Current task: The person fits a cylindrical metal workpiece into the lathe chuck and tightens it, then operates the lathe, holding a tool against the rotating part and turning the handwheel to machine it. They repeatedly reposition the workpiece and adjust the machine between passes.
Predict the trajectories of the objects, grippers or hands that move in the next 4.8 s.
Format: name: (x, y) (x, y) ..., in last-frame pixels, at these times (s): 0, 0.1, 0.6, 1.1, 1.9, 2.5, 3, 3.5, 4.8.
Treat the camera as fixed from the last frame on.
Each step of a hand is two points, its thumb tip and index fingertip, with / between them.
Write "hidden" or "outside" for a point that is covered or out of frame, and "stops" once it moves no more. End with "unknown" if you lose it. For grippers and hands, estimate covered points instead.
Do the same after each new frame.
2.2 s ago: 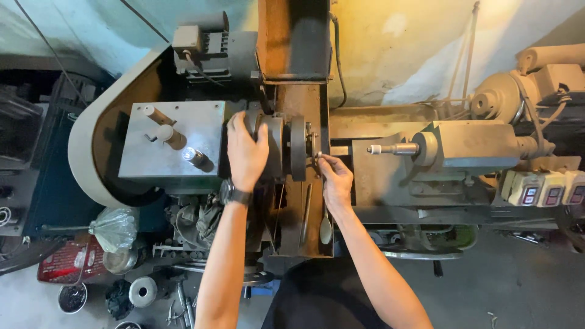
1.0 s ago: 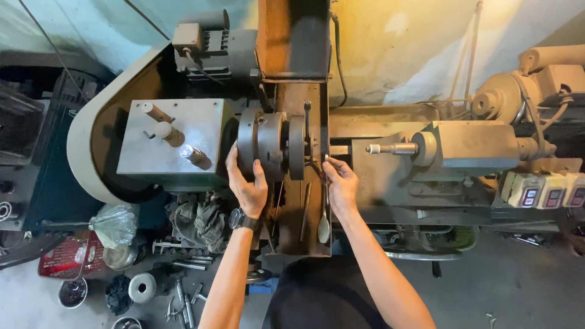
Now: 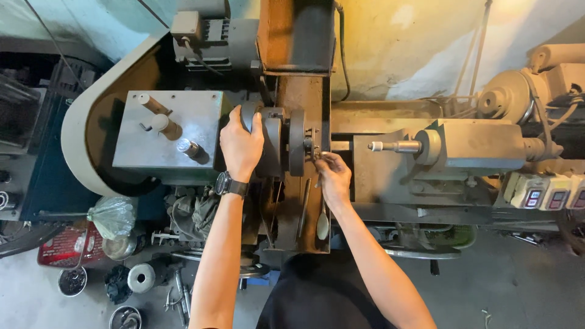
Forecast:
round steel lathe chuck: (272, 141) (272, 141) (271, 138) (253, 143) (239, 149) (266, 136) (278, 139) stops
steel T-handle chuck key: (303, 207) (303, 207) (303, 207) (308, 220) (357, 185) (299, 207) (301, 212) (310, 193) (310, 193)
small steel wrench: (321, 155) (327, 170) (316, 193) (316, 200) stops
small chrome handwheel: (249, 267) (249, 267) (249, 267) (249, 267) (249, 267) (249, 267) (249, 267) (243, 256) (238, 253)
left hand: (256, 114)/(239, 105) (256, 113)/(239, 105) (255, 111)/(239, 104) (250, 99)/(230, 98) (247, 210)/(241, 201) (236, 116)/(219, 109) (224, 275)/(216, 270) (252, 263)/(250, 256) (267, 265)/(266, 265)
right hand: (319, 161)/(321, 155) (327, 163)/(328, 162) (312, 221)/(301, 211) (309, 226)/(304, 217) (346, 188)/(346, 191) (301, 217)/(294, 214) (299, 223)/(293, 217) (265, 268)/(262, 264) (273, 268)/(270, 263)

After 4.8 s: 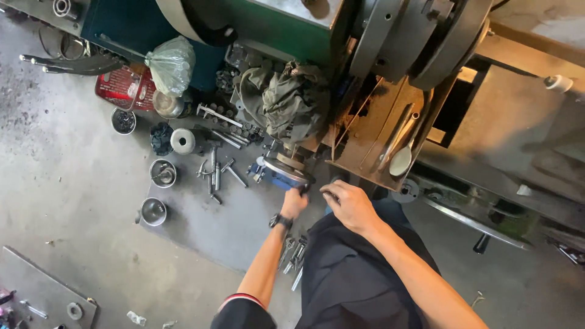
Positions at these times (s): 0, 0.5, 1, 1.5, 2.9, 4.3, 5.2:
round steel lathe chuck: (419, 37) (419, 37) (419, 37) (419, 37) (419, 37) (410, 37) (446, 13)
steel T-handle chuck key: (395, 133) (395, 133) hidden hidden hidden hidden (391, 154)
small chrome handwheel: (285, 170) (284, 170) (286, 191) stops
large chrome handwheel: (475, 225) (475, 225) (475, 225) (444, 213) (449, 238) (484, 244) (484, 244)
grinding spindle carriage with motor: outside outside outside outside (523, 108) outside outside
left hand: (306, 192)/(305, 192) (298, 188)/(299, 182) (297, 201)/(288, 192) (475, 235)/(477, 212) (470, 235)/(470, 213) outside (347, 92)/(325, 66)
right hand: (325, 197)/(322, 191) (328, 195)/(326, 189) (334, 193)/(332, 189) (504, 239)/(496, 237) (401, 235)/(396, 230) (450, 208)/(450, 196) (396, 173)/(387, 159)

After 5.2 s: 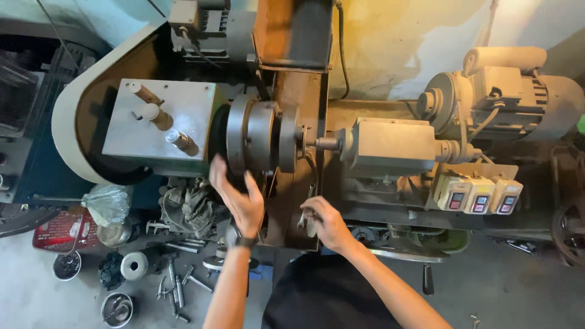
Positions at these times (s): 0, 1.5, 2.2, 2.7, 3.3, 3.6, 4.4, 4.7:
round steel lathe chuck: (263, 136) (263, 136) (275, 139) (273, 139) (263, 134) (263, 134) (263, 134) (277, 131)
steel T-handle chuck key: (308, 203) (339, 223) (377, 114) (379, 113) (381, 177) (276, 239) (371, 117) (379, 105)
small chrome handwheel: (219, 265) (219, 265) (219, 265) (219, 265) (219, 265) (229, 255) (247, 265) (247, 265)
left hand: (248, 172)/(224, 161) (224, 207)/(217, 196) (251, 125)/(237, 112) (261, 101)/(243, 90) (207, 250)/(186, 251) (228, 248)/(202, 256) (262, 160)/(252, 141) (265, 89)/(251, 93)
right hand: (312, 217)/(301, 209) (321, 230)/(315, 222) (365, 112)/(366, 110) (367, 110)/(367, 111) (375, 170)/(374, 173) (264, 247)/(261, 245) (370, 115)/(368, 115) (370, 101)/(370, 103)

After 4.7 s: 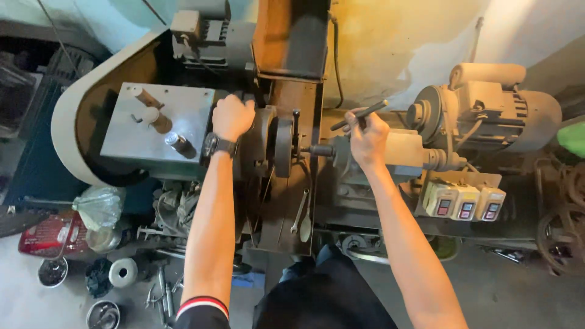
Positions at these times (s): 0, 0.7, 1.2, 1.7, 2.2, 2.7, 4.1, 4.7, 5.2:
steel T-handle chuck key: (359, 115) (354, 119) (359, 119) (257, 253) (293, 231) (360, 125) (371, 128) (250, 262) (347, 161)
small chrome handwheel: (236, 268) (236, 268) (236, 268) (206, 276) (206, 270) (223, 280) (223, 280) (207, 274) (208, 273)
left hand: (251, 100)/(238, 104) (252, 124)/(236, 108) (243, 187)/(228, 175) (191, 266)/(183, 273) (185, 253)/(183, 267) (250, 105)/(238, 111) (242, 210)/(231, 197) (197, 264)/(191, 269) (181, 247)/(173, 240)
right hand: (350, 112)/(350, 113) (343, 117)/(343, 119) (348, 117)/(349, 119) (247, 257)/(245, 252) (277, 232)/(274, 229) (351, 122)/(351, 122) (366, 126)/(364, 125) (243, 271)/(240, 267) (341, 157)/(336, 157)

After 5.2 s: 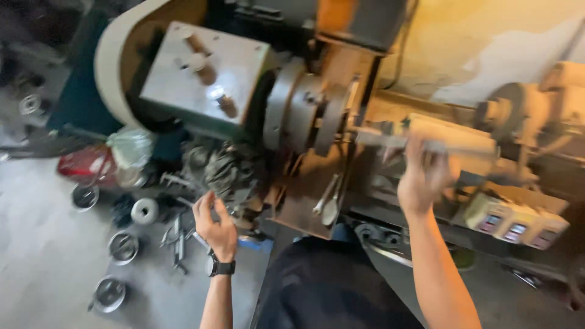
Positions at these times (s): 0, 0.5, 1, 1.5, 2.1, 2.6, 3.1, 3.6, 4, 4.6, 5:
round steel lathe chuck: (305, 110) (315, 110) (308, 111) (316, 109) (308, 104) (308, 104) (322, 115) (321, 115) (326, 117) (315, 110) (315, 110)
steel T-handle chuck key: (422, 146) (436, 99) (435, 101) (441, 99) (340, 208) (364, 204) (445, 102) (446, 104) (445, 106) (446, 108) (362, 197)
small chrome handwheel: (243, 233) (243, 233) (243, 233) (243, 233) (233, 229) (250, 221) (268, 262) (268, 262) (268, 262) (268, 262) (223, 231)
left hand: (218, 200)/(211, 192) (310, 64)/(294, 66) (286, 167)/(279, 153) (296, 101)/(281, 83) (233, 223)/(216, 227) (239, 211)/(229, 218) (321, 72)/(305, 62) (300, 127)/(283, 107) (303, 130)/(292, 114) (288, 176)/(284, 165) (229, 219)/(210, 225)
right hand: (416, 140)/(409, 138) (427, 90)/(424, 97) (428, 92)/(424, 97) (433, 90)/(428, 95) (326, 204)/(321, 205) (346, 195)/(346, 193) (440, 96)/(435, 98) (436, 97)/(431, 101) (439, 97)/(433, 101) (436, 100)/(432, 104) (356, 192)/(351, 192)

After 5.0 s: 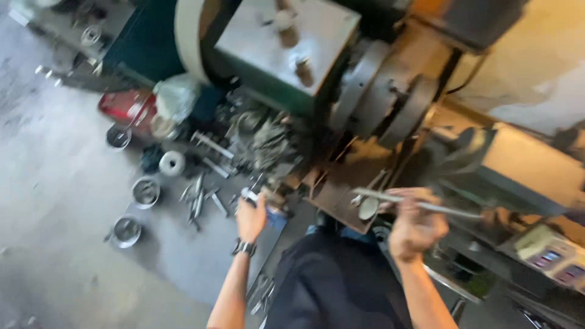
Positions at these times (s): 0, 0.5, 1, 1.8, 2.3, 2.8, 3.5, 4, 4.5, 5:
round steel lathe chuck: (384, 96) (384, 96) (384, 96) (384, 96) (379, 112) (380, 104) (380, 104) (380, 104) (379, 111) (379, 119)
steel T-handle chuck key: (416, 203) (378, 213) (527, 133) (514, 131) (512, 134) (524, 201) (375, 221) (522, 135) (511, 133) (504, 136)
small chrome handwheel: (264, 203) (268, 204) (271, 215) (271, 215) (271, 215) (271, 215) (267, 210) (298, 229) stops
left hand: (261, 195)/(241, 196) (260, 194)/(247, 194) (381, 119)/(374, 94) (334, 164)/(323, 145) (374, 93)/(363, 77) (275, 194)/(267, 186) (259, 199)/(247, 201) (364, 123)/(359, 101) (363, 100)/(353, 78) (383, 81)/(375, 62)
right hand: (410, 196)/(404, 195) (365, 208)/(360, 206) (521, 124)/(515, 126) (509, 120)/(499, 126) (507, 122)/(500, 128) (521, 192)/(520, 191) (356, 217)/(355, 214) (517, 125)/(510, 129) (499, 125)/(495, 130) (496, 125)/(492, 131)

